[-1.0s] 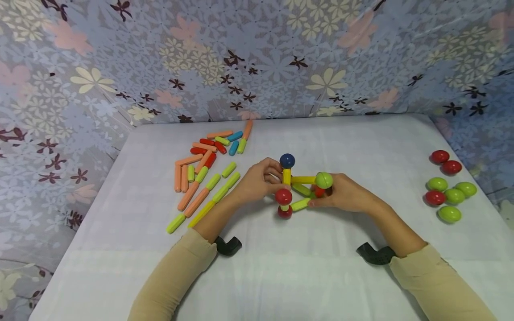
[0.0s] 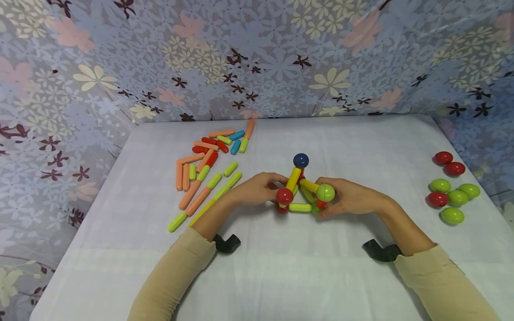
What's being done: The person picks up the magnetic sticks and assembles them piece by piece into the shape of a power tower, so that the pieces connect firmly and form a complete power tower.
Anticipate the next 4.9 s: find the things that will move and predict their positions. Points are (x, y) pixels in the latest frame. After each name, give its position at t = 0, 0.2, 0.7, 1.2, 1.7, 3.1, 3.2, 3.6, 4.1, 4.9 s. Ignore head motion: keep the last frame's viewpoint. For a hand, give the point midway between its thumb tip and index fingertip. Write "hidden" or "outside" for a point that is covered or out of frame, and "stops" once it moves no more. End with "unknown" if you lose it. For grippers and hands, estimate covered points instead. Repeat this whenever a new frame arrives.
long yellow stick: (294, 179) (293, 179) (298, 180) (298, 180) (298, 180) (303, 181) (303, 181) (303, 181) (304, 180) (308, 185)
long orange stick: (198, 202) (198, 202) (198, 202) (198, 202) (198, 197) (283, 195) (283, 196) (287, 191) (288, 189) (293, 179)
left hand: (294, 188) (292, 188) (292, 197) (228, 183) (215, 185) (288, 178) (288, 177) (293, 171) (297, 173) (295, 177)
right hand: (321, 205) (322, 208) (325, 210) (321, 181) (319, 183) (322, 196) (322, 196) (322, 196) (323, 196) (323, 205)

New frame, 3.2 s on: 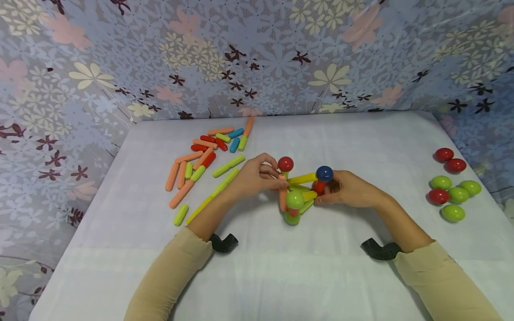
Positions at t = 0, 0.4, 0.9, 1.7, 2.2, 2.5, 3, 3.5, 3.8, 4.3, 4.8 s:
long orange stick: (283, 194) (286, 190) (288, 187) (292, 177) (292, 179) (292, 179) (292, 179) (292, 179) hidden hidden hidden
short lime-green stick: (221, 170) (221, 170) (221, 170) (221, 170) hidden hidden hidden (282, 169) (297, 181) (295, 180) (293, 175)
left hand: (288, 175) (292, 170) (296, 171) (294, 176) (250, 159) (241, 164) (231, 159) (290, 159) (296, 166) (299, 160) (296, 161)
right hand: (322, 194) (322, 194) (323, 194) (323, 203) (319, 207) stops

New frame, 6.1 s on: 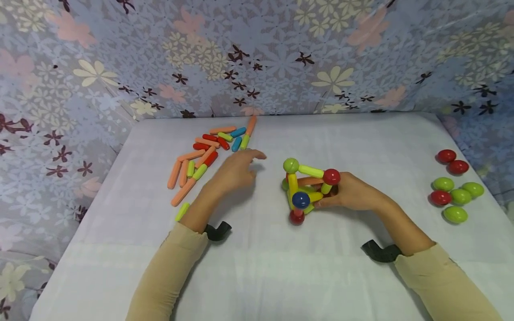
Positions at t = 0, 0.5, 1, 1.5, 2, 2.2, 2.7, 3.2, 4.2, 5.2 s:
long yellow stick: (315, 196) (313, 195) (314, 195) (312, 197) (312, 197) (312, 197) (300, 199) (301, 201) (295, 187) hidden
long orange stick: (309, 182) (309, 180) (309, 179) hidden hidden hidden hidden hidden hidden (312, 203)
short lime-green stick: (311, 171) (312, 169) (313, 169) (314, 171) (314, 170) (314, 170) (318, 178) (325, 189) (318, 194) (315, 192)
short lime-green stick: (230, 174) (238, 167) (246, 160) (294, 176) (296, 176) (296, 176) (298, 173) (309, 176) (314, 176) (315, 174)
short lime-green stick: (237, 177) (237, 177) (237, 177) (237, 177) (237, 177) (237, 177) (237, 177) (237, 177) (267, 167) (297, 180)
left hand: (266, 167) (236, 176) (256, 162) (297, 168) (300, 170) (300, 179) (294, 178) (290, 181) (273, 173) (301, 186)

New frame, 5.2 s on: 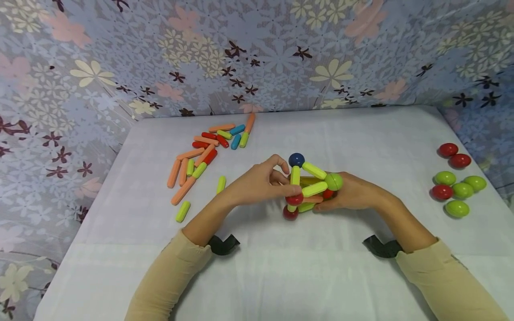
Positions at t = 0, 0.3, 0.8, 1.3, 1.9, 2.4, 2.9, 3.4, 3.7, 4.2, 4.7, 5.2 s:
magnetic stick-and-ball tower: (308, 187) (305, 187) (302, 191) (303, 193) (303, 193) (303, 193) (303, 193) (303, 193) (303, 193) (291, 208) (291, 208) (294, 200)
long orange stick: (312, 200) (303, 199) (299, 202) (299, 203) (299, 203) (299, 203) (299, 203) (299, 203) (299, 203) (288, 221) (287, 221) (290, 212)
short lime-green stick: (314, 189) (305, 190) (301, 191) (300, 193) (300, 193) (300, 193) (300, 193) (300, 193) (300, 193) (289, 212) (289, 212) (291, 201)
short lime-green stick: (314, 170) (317, 175) (318, 180) (318, 183) (318, 183) (318, 183) (318, 183) (318, 183) (318, 183) (305, 198) (305, 198) (310, 192)
short lime-green stick: (296, 177) (297, 173) (298, 173) (299, 174) (299, 174) (299, 174) (299, 174) (299, 174) (299, 174) (284, 191) (284, 192) (291, 182)
short lime-green stick: (222, 184) (223, 182) (224, 180) (225, 179) (247, 151) (281, 171) (281, 171) (281, 171) (281, 171) (266, 195) (266, 195) (272, 178)
short red stick: (210, 157) (210, 157) (210, 157) (210, 157) (210, 157) (210, 157) (210, 157) (219, 158) (244, 140) (291, 159) (300, 165) (313, 160)
left hand: (300, 183) (291, 184) (280, 178) (234, 182) (259, 153) (290, 173) (223, 154) (225, 158) (252, 144) (296, 155) (304, 166) (237, 161)
right hand: (318, 199) (325, 209) (319, 183) (318, 185) (318, 185) (317, 184) (317, 184) (317, 185) (318, 184) (307, 196) (305, 198) (313, 192)

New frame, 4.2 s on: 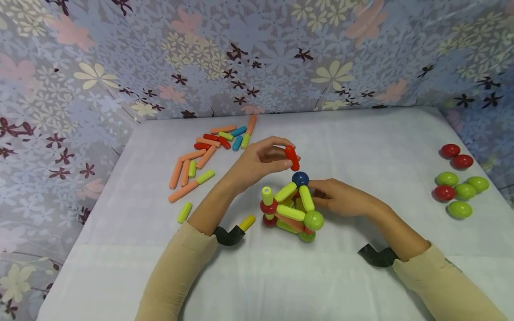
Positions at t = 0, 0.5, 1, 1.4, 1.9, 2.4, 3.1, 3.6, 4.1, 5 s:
magnetic stick-and-ball tower: (292, 209) (292, 209) (296, 201) (301, 194) (301, 193) (304, 184) stops
long orange stick: (289, 222) (289, 222) (291, 213) (293, 206) (293, 207) hidden hidden hidden hidden hidden
short lime-green stick: (291, 213) (291, 213) (293, 202) (294, 194) (294, 193) (291, 173) hidden hidden hidden hidden
short lime-green stick: (307, 199) (306, 199) (312, 193) (315, 189) (315, 189) (310, 184) stops
short lime-green stick: (286, 192) (286, 193) (293, 182) (299, 176) (299, 175) (309, 168) stops
short lime-green stick: (267, 196) (267, 196) (273, 179) (279, 167) (278, 168) (293, 144) stops
short red stick: (292, 159) (301, 166) (314, 161) (322, 159) (322, 158) (335, 165) stops
short lime-green stick: (206, 177) (206, 177) (209, 171) (210, 169) (212, 154) (280, 168) (290, 179) stops
left hand: (298, 155) (306, 166) (238, 163) (216, 165) (222, 154) (287, 169) (297, 180) (298, 179) (285, 177) (199, 182)
right hand: (308, 197) (307, 199) (315, 193) (321, 190) (321, 192) (321, 199) stops

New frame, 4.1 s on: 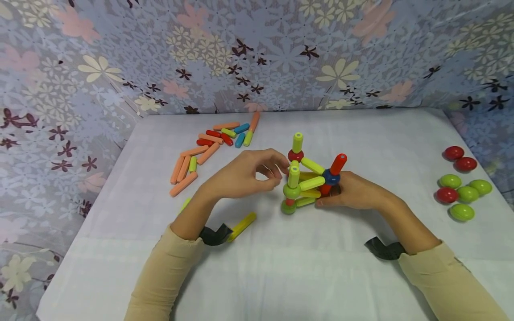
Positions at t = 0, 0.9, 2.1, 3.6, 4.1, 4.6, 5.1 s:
short red stick: (338, 164) (338, 164) (336, 166) (340, 173) stops
lime-green ball: (468, 194) (468, 194) hidden (303, 133) stops
red ball: (454, 153) (454, 153) (454, 153) (454, 153) (441, 141) (431, 132) (347, 160)
left hand: (288, 175) (201, 178) (303, 172) (305, 175) stops
right hand: (324, 198) (323, 198) (393, 165) (345, 126) unknown

